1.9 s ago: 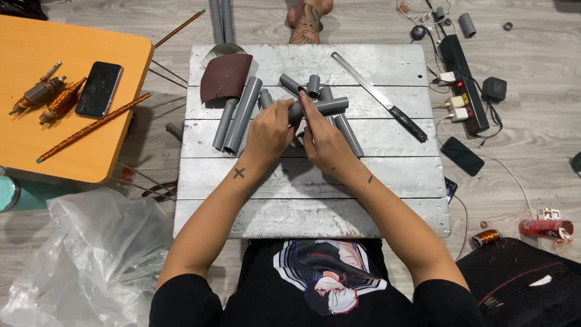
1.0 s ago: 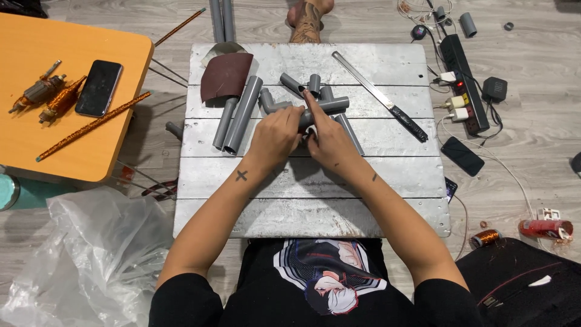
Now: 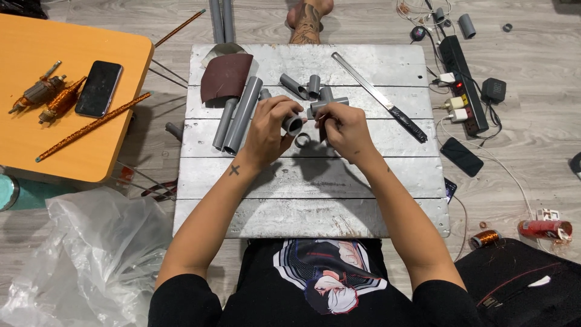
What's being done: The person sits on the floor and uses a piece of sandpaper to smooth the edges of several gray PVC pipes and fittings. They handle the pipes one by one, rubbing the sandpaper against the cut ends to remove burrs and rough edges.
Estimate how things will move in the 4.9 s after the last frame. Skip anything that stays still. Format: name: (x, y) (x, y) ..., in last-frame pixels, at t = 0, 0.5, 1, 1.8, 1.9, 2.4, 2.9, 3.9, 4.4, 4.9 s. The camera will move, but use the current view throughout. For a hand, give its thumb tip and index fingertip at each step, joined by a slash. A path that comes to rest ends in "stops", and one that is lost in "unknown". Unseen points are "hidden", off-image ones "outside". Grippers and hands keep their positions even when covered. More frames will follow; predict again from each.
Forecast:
short gray PVC pipe: (290, 123) (288, 123) (287, 124) (283, 119) (283, 119) (277, 118) (281, 120) (290, 123) (293, 127) (295, 130)
small maroon sandpaper piece: (322, 130) (320, 137) (319, 137) (313, 146) (315, 142) (319, 137) (323, 134) stops
left hand: (304, 119)/(295, 115) (301, 120)/(290, 117) (301, 112)/(288, 120) (290, 102)/(282, 116) (290, 102)/(282, 118) (285, 97)/(275, 113) (286, 103)/(278, 114) (288, 118)/(292, 113) (292, 120)/(299, 113) (295, 125)/(301, 118)
right hand: (329, 117)/(316, 118) (319, 130)/(300, 125) (323, 136)/(307, 127) (299, 155)/(286, 132) (303, 150)/(286, 131) (301, 136)/(302, 139) (313, 129)/(304, 115) (308, 130)/(307, 127) (309, 121)/(305, 111) (309, 129)/(307, 124)

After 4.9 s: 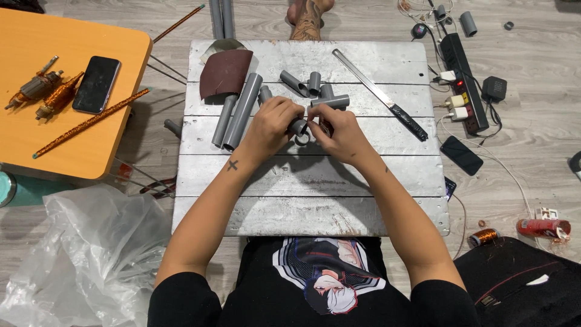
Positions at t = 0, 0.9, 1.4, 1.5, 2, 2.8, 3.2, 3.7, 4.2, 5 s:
short gray PVC pipe: (295, 125) (293, 114) (296, 118) (303, 126) (299, 136) (288, 173) (282, 192) (297, 143) (298, 133) (294, 108)
small maroon sandpaper piece: (326, 127) (327, 130) (331, 128) (334, 122) (341, 112) (360, 119) (354, 107) (362, 100) (458, 160) (312, 91)
left hand: (295, 121)/(302, 114) (302, 121)/(299, 103) (313, 129)/(301, 111) (313, 138)/(307, 117) (310, 122)/(311, 104) (319, 135)/(347, 120) (282, 201)/(292, 178) (292, 156)/(306, 129) (300, 147)/(306, 118) (307, 117)/(305, 94)
right hand: (310, 124)/(307, 119) (308, 125)/(301, 101) (306, 126)/(322, 125) (313, 123)/(318, 111) (328, 117)/(334, 104) (343, 79)/(297, 61) (348, 103)/(356, 102) (374, 93)/(374, 93) (470, 158)/(472, 164) (331, 112)/(325, 98)

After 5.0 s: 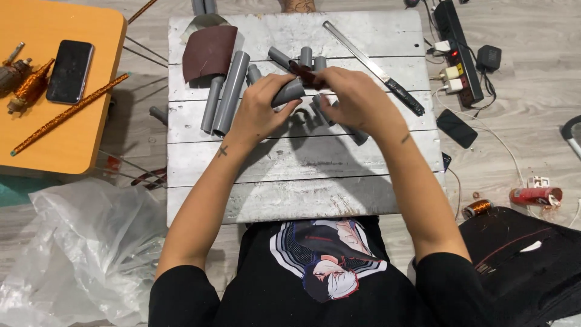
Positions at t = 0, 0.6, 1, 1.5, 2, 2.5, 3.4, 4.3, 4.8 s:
small maroon sandpaper piece: (304, 74) (299, 86) (298, 85) (300, 92) (298, 93) (299, 88) (304, 90) (304, 93) (297, 85)
left hand: (299, 101)/(296, 77) (295, 96)/(288, 78) (295, 95)/(288, 77) (301, 104)/(295, 85) (293, 93)/(285, 75) (297, 96)/(289, 78) (303, 100)/(295, 81) (305, 107)/(299, 90) (293, 96)/(285, 80)
right hand: (324, 95)/(317, 80) (302, 98)/(295, 69) (301, 107)/(296, 66) (304, 111)/(298, 69) (305, 114)/(294, 71) (303, 109)/(296, 70) (311, 111)/(300, 67) (310, 116)/(300, 71) (310, 116)/(296, 67)

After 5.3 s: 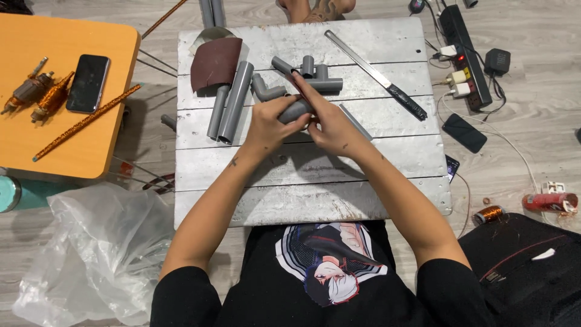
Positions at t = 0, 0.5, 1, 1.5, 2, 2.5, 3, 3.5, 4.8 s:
short gray PVC pipe: (293, 111) (278, 99) (275, 96) (277, 100) (279, 95) (282, 96) (280, 97) (288, 103) (283, 102)
left hand: (309, 116)/(299, 100) (293, 99)/(291, 88) (281, 95)/(288, 86) (290, 99)/(296, 92) (290, 99)/(288, 81) (298, 98)/(292, 89) (297, 98)/(291, 89) (306, 107)/(298, 96) (299, 109)/(293, 96)
right hand: (314, 121)/(296, 73) (310, 102)/(295, 76) (308, 106)/(298, 83) (303, 115)/(292, 90) (319, 99)/(311, 70) (312, 105)/(301, 76) (311, 108)/(299, 81) (313, 107)/(302, 78) (315, 97)/(303, 81)

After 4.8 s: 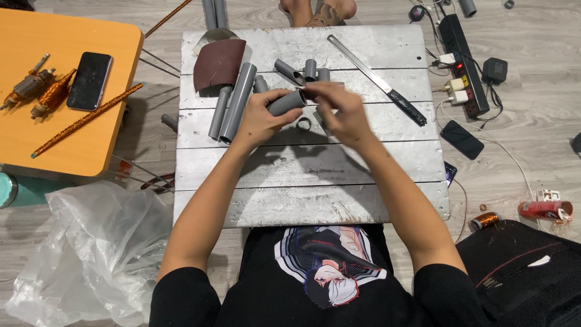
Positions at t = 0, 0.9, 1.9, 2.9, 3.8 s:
short gray PVC pipe: (286, 103) (287, 110) (299, 110) (287, 100) (282, 99)
small maroon sandpaper piece: (310, 94) (316, 106) (347, 107) (311, 98) (301, 88)
left hand: (302, 110)/(296, 97) (304, 122)/(297, 101) (308, 121)/(306, 99) (301, 105)/(294, 84) (297, 104)/(289, 85)
right hand: (318, 98)/(307, 83) (327, 108)/(336, 91) (331, 112)/(347, 106) (309, 108)/(304, 83) (309, 107)/(299, 81)

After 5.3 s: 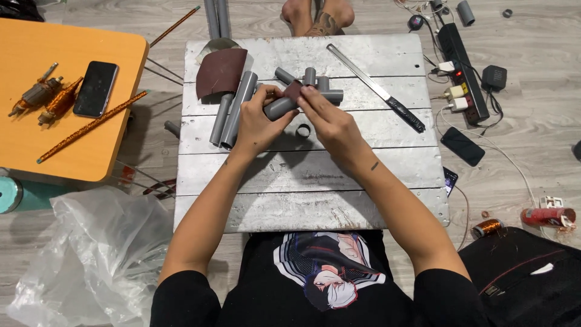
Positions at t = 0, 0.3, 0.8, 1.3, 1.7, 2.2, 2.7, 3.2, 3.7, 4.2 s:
small maroon sandpaper piece: (294, 92) (302, 84) (310, 99) (308, 103) (307, 104) (308, 111) (304, 112) (301, 103) (303, 105) (305, 109)
left hand: (298, 112)/(283, 96) (297, 112)/(282, 96) (298, 111)/(283, 98) (298, 112)/(291, 94) (302, 117)/(297, 98) (298, 114)/(292, 95) (301, 111)/(290, 97) (300, 106)/(291, 99) (299, 115)/(294, 108) (305, 117)/(298, 107)
right hand: (310, 108)/(296, 97) (320, 98)/(308, 88) (319, 105)/(305, 94) (306, 117)/(298, 87) (307, 112)/(299, 91) (310, 122)/(302, 96) (306, 126)/(300, 92) (300, 122)/(300, 87) (308, 118)/(301, 88) (306, 121)/(301, 92)

